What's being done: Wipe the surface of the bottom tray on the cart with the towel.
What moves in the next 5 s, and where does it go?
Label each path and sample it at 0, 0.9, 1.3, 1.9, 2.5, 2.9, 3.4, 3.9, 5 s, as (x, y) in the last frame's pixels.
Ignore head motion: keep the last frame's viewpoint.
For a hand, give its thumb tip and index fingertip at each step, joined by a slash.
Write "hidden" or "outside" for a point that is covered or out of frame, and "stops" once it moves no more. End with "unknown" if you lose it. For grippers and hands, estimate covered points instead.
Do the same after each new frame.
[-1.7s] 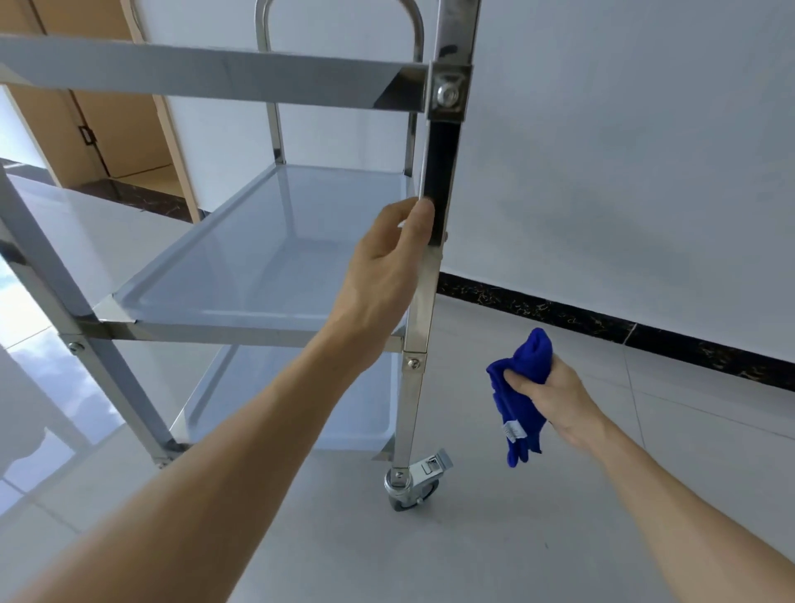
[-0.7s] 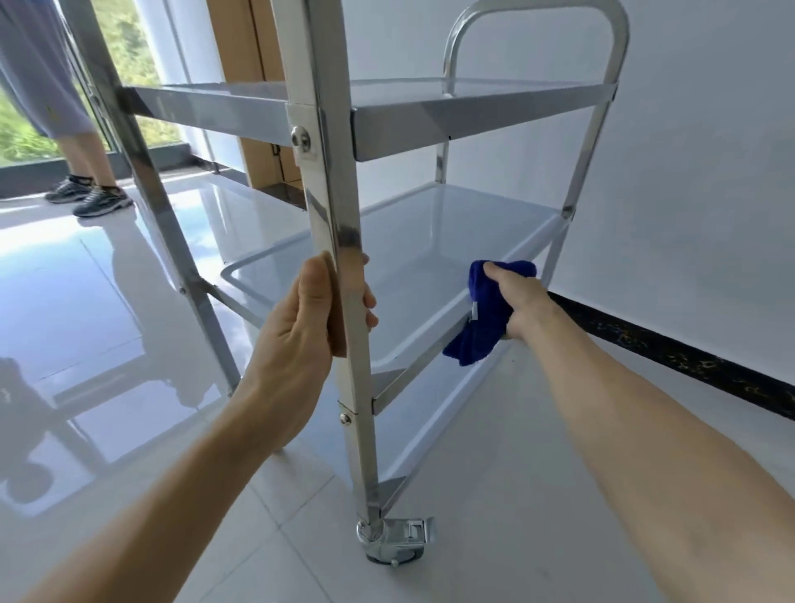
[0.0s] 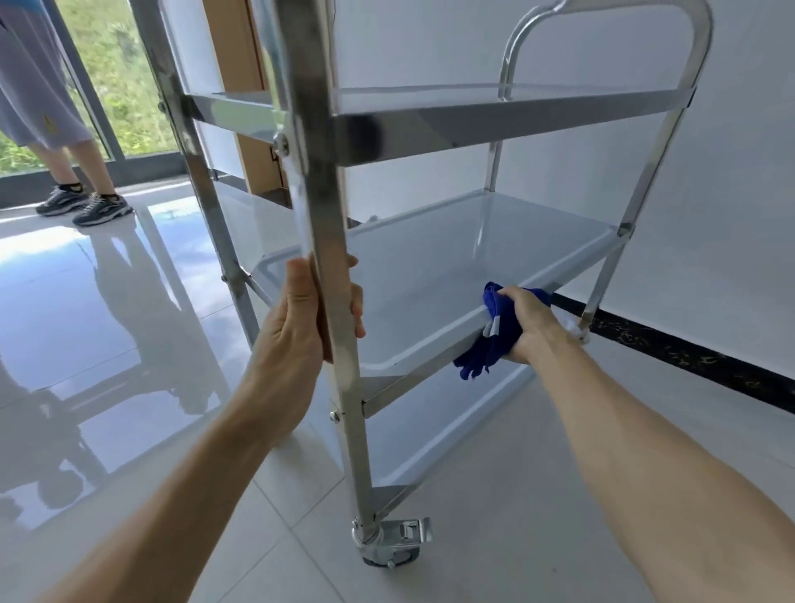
blue towel: (496, 332) (688, 396) outside outside (609, 117) outside (622, 115) outside outside
three-tier steel cart: (429, 274) (676, 301) outside outside outside stops
left hand: (302, 261)/(367, 267) (384, 206)/(431, 237) (428, 206)/(472, 240) (530, 211)/(534, 226) (528, 251)/(527, 241) (533, 252)/(535, 237) (527, 251)/(527, 239) (514, 253)/(508, 236) outside
right hand: (490, 301)/(492, 304) (703, 357)/(698, 360) outside outside (511, 155)/(596, 62) (761, 161)/(791, 95) (558, 143)/(583, 72) outside outside

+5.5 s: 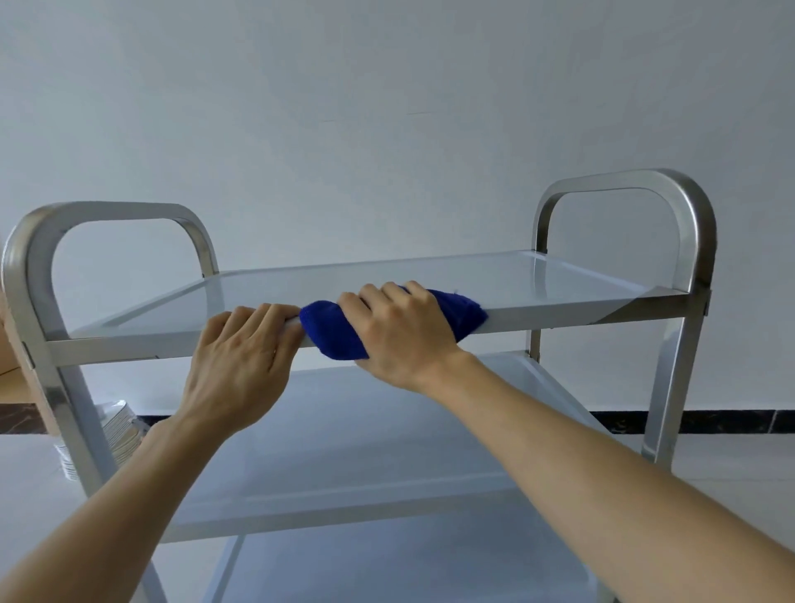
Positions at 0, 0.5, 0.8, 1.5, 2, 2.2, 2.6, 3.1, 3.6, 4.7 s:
blue towel: (385, 323) (578, 309) (536, 315) (517, 317) (619, 290) (688, 275) (625, 368) (624, 375) (617, 501) (594, 571)
left hand: (290, 324)/(303, 325) (313, 324)/(311, 317) (449, 326)/(439, 304) (413, 324)/(408, 312) (420, 325)/(413, 307) (420, 327)/(413, 307) (420, 326)/(413, 306) (416, 328)/(411, 308) (440, 453)/(457, 416) (454, 506)/(445, 469)
right hand: (366, 338)/(358, 307) (541, 323)/(543, 293) (510, 328)/(508, 300) (504, 324)/(486, 296) (596, 307)/(602, 264) (642, 262)/(696, 236) (587, 363)/(628, 342) (590, 354)/(629, 341) (593, 480)/(611, 465) (565, 546)/(589, 532)

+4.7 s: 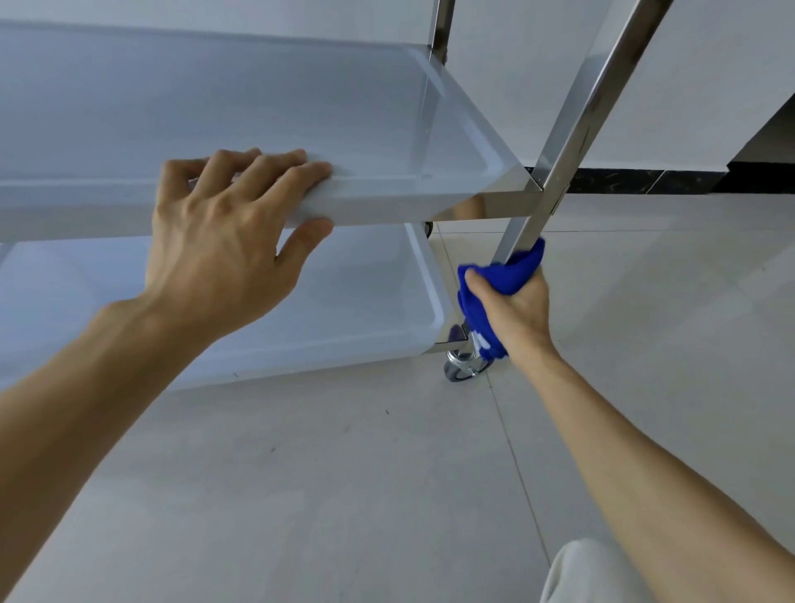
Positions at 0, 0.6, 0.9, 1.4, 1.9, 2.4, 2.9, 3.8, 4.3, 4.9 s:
blue towel: (494, 293) (488, 370) (439, 326) (438, 340) (303, 353) (414, 333) (302, 350) (186, 366) (247, 352) (132, 377)
left hand: (322, 213)/(310, 160) (319, 228)/(315, 161) (244, 311)/(277, 288) (199, 408)/(203, 348) (176, 407)/(197, 351) (190, 404)/(208, 349) (198, 425)/(236, 366) (167, 398)/(169, 345) (251, 382)/(250, 325) (117, 408)/(117, 347)
right hand: (469, 272)/(497, 258) (460, 358)/(476, 345) (416, 329)/(437, 321) (417, 380)/(409, 322) (276, 391)/(256, 328) (373, 372)/(364, 305) (269, 398)/(251, 314) (362, 377)/(376, 310) (317, 383)/(307, 308) (327, 386)/(315, 312)

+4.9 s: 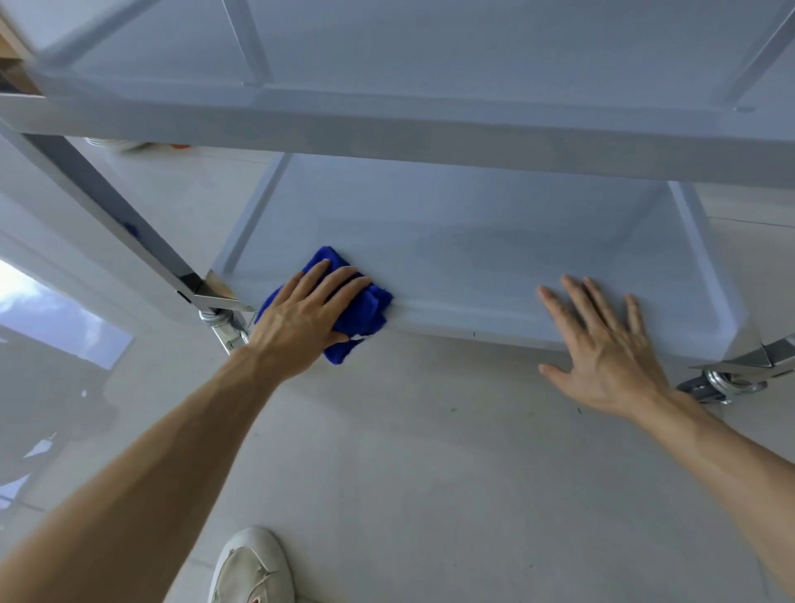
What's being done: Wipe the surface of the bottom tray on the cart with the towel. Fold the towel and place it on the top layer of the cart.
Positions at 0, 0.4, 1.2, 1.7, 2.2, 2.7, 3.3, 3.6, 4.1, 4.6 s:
blue towel: (333, 303) (262, 298) (444, 371) (454, 417) outside stops
three-tier steel cart: (472, 87) (472, 87) (472, 87) (472, 87) (472, 87) (517, 37) outside outside outside outside
left hand: (352, 335)/(360, 279) (265, 317)/(266, 281) (449, 346)/(457, 323) unknown
right hand: (542, 368)/(550, 285) (533, 367)/(551, 281) (480, 372)/(486, 316) unknown

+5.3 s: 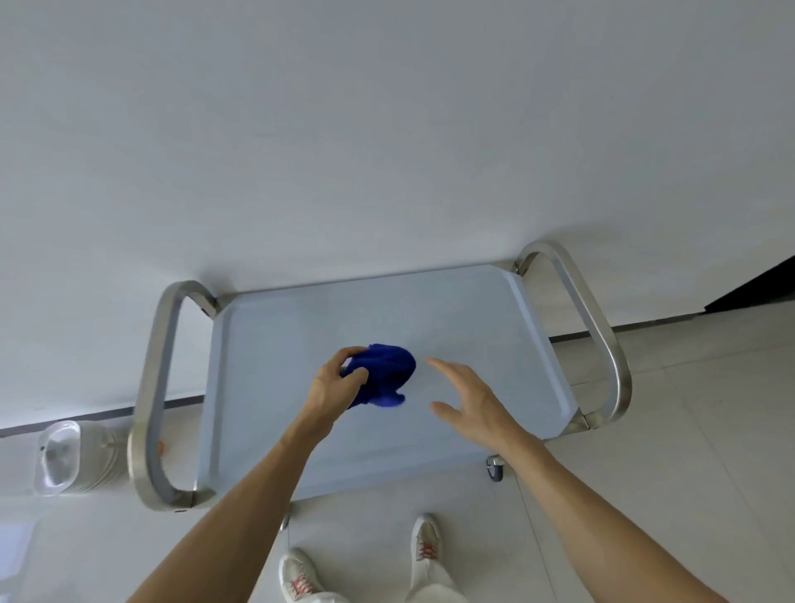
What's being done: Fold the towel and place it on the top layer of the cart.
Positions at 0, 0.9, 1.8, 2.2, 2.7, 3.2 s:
blue towel: (380, 373) (348, 339) (305, 343) (293, 326) (249, 392) (211, 375)
left hand: (360, 377)/(370, 351) (266, 364)/(280, 348) (220, 350)/(237, 324) (145, 391)/(156, 385) (21, 428)/(65, 422) (14, 374)/(33, 368)
right hand: (434, 403)/(428, 358) (321, 295)/(346, 305) (306, 315)/(307, 332) (319, 224)/(316, 242) (279, 326)/(278, 342) (225, 322)/(231, 337)

